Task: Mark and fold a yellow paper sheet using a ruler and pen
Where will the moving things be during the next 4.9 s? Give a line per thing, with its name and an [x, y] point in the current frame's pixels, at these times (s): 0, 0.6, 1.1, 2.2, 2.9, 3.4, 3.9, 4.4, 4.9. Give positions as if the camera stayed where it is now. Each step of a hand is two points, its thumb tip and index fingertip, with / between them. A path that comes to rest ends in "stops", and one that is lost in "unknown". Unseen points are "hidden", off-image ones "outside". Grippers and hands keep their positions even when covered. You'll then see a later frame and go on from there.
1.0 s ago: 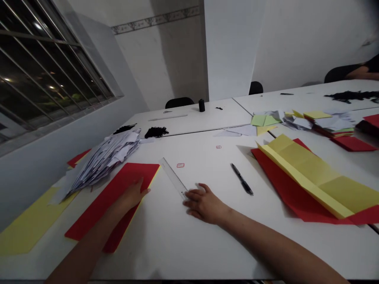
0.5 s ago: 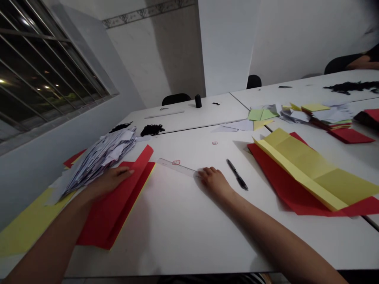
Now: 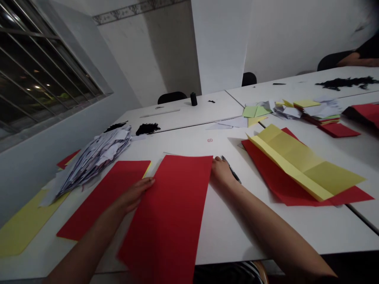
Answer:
red paper sheet: hidden [170, 212] [182, 224] [182, 207] stops
clear plastic ruler: [188, 155] [186, 158] [187, 159] [184, 179] [193, 179] stops
right hand: [209, 169]/[207, 169] [213, 166]/[207, 161] [213, 166]/[208, 161] [212, 176]/[211, 175] [221, 177]/[220, 176] stops

